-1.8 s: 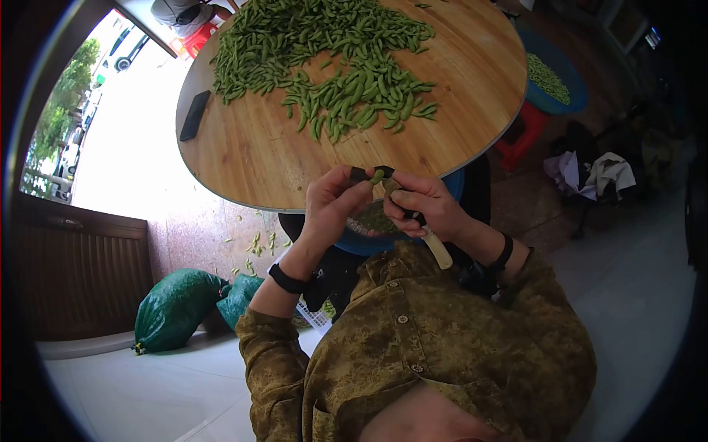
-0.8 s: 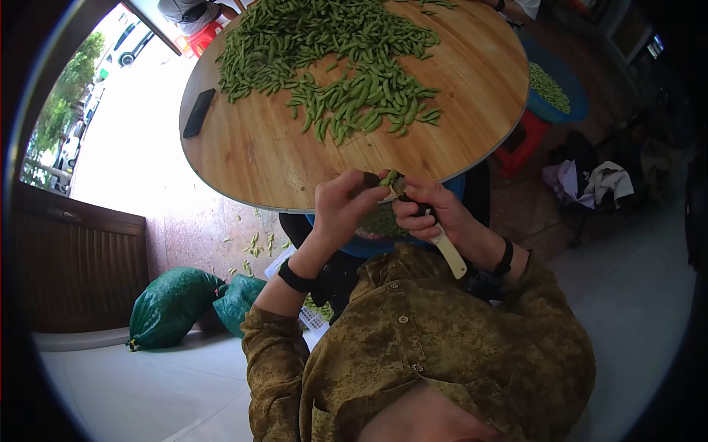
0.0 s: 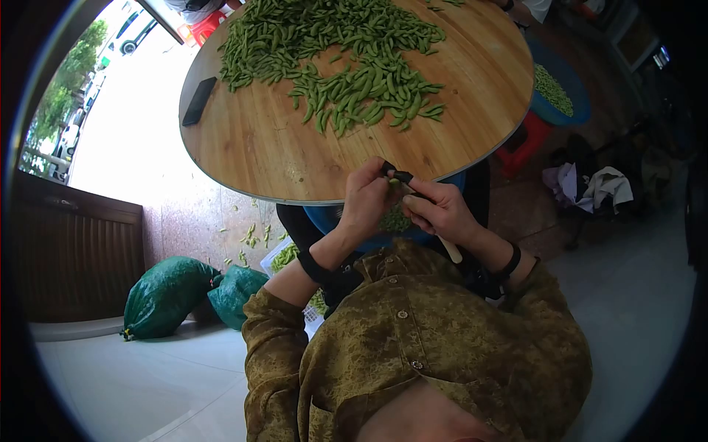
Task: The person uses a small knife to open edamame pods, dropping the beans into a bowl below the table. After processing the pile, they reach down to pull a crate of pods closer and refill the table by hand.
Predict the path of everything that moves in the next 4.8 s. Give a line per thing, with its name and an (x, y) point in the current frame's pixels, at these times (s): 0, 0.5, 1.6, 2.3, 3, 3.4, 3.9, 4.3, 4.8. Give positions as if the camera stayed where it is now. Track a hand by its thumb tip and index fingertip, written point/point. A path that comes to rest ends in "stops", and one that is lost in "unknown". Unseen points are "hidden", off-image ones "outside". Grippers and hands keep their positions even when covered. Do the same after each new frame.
small knife with cream handle: (438, 230) (441, 227) (422, 206) (417, 203) (407, 213) (403, 206) (423, 216) (425, 223) (425, 226)
green edamame pod: (394, 181) (398, 175) (397, 196) (397, 205) (386, 223) hidden hidden hidden hidden
green edamame pod: hidden hidden hidden hidden hidden hidden (314, 129) (381, 167) (385, 173)
left hand: (388, 179)/(392, 176) (394, 185)/(392, 172) (390, 193)/(398, 192) (393, 201)/(392, 210) (379, 231)/(376, 231) (296, 158)/(293, 158) (315, 131)/(310, 132) (371, 177)/(373, 174) (374, 185)/(375, 178)
right hand: (408, 202)/(394, 188) (422, 190)/(405, 172) (405, 209)/(394, 199) (406, 210)/(408, 194) (402, 219)/(402, 202) (393, 215)/(393, 201) (406, 188)/(388, 175) (402, 184)/(387, 184) (404, 190)/(381, 178)

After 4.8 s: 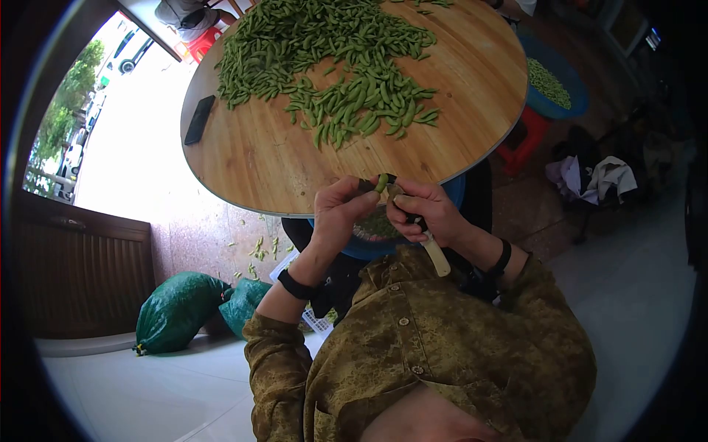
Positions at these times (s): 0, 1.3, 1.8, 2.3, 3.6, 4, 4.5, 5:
small knife with cream handle: (424, 233) (428, 208) (417, 205) (417, 209) (419, 223) (422, 228) (420, 231) (407, 216)
green edamame pod: (382, 183) (396, 187) (400, 210) (404, 216) hidden hidden hidden hidden
green edamame pod: hidden hidden hidden hidden (363, 175) (379, 179) (381, 189) (385, 200)
left hand: (372, 195)/(373, 188) (387, 204)/(386, 209) (395, 220)/(392, 219) (396, 233)/(396, 215) (354, 186)/(360, 181) (371, 188)/(377, 191) (373, 194)/(380, 193) (374, 195)/(379, 193)
right hand: (400, 199)/(378, 188) (401, 197)/(405, 184) (406, 209)/(410, 197) (412, 215)/(415, 205) (395, 187)/(386, 191) (399, 196)/(376, 184) (397, 202)/(377, 189) (399, 208)/(388, 191)

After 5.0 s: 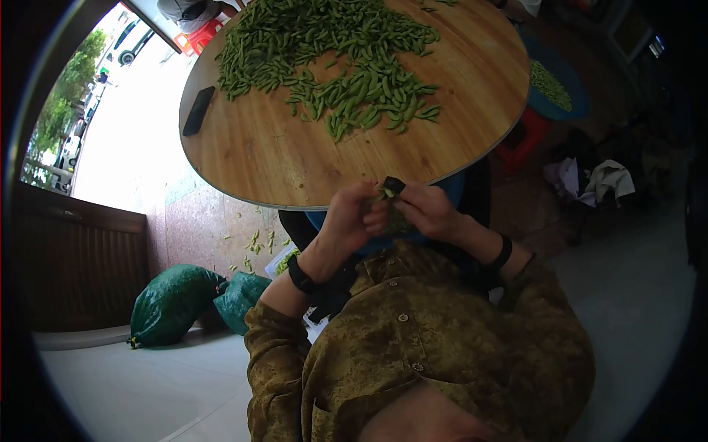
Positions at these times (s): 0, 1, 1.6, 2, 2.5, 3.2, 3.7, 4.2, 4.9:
small knife with cream handle: (407, 210) (410, 206) (431, 235) (431, 234) (430, 229) (429, 229) (394, 229) (407, 209) (421, 212)
green edamame pod: (385, 193) (373, 196) (387, 195) (388, 196) (396, 204) (396, 211) (380, 239) hidden hidden
left hand: (374, 189)/(380, 187) (377, 204)/(375, 203) (384, 204)/(384, 209) (380, 199)/(384, 205) (385, 208)/(395, 209) (397, 219)/(394, 219) (371, 234)/(371, 240) (325, 130)/(319, 126) (331, 135)/(330, 130)
right hand: (399, 202)/(389, 184) (403, 215)/(399, 202) (406, 207)/(384, 200) (406, 209)/(386, 201) (405, 202)/(404, 207) (398, 217)/(398, 215) (388, 240)/(391, 224) (398, 222)/(402, 210) (398, 183)/(384, 172)

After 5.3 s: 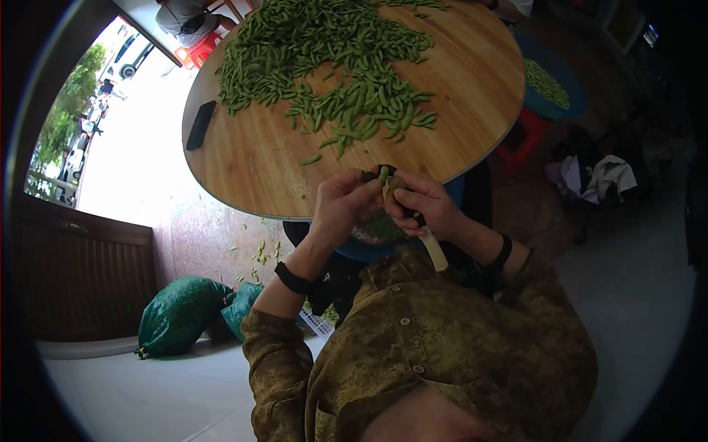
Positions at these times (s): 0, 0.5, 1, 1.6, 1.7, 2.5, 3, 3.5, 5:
small knife with cream handle: (423, 229) (425, 230) (427, 234) (412, 200) (405, 208) (403, 229) (409, 219) (406, 222) (420, 223)
green edamame pod: (383, 176) (385, 185) (384, 186) (391, 202) (390, 206) (396, 219) (399, 226) (392, 222) hidden
left hand: (374, 182)/(377, 184) (369, 184)/(376, 184) (380, 197)/(376, 201) (385, 216)/(379, 217) (384, 217)/(381, 215) (390, 226)/(394, 223) (392, 230)/(388, 223) (383, 233)/(384, 224) (311, 155)/(307, 148)
right hand: (400, 192)/(378, 186) (400, 196)/(381, 187) (402, 199)/(387, 195) (398, 206)/(401, 184) (399, 209)/(398, 188) (397, 234)/(397, 224) (400, 228)/(405, 219) (401, 226)/(403, 217) (401, 196)/(388, 190)

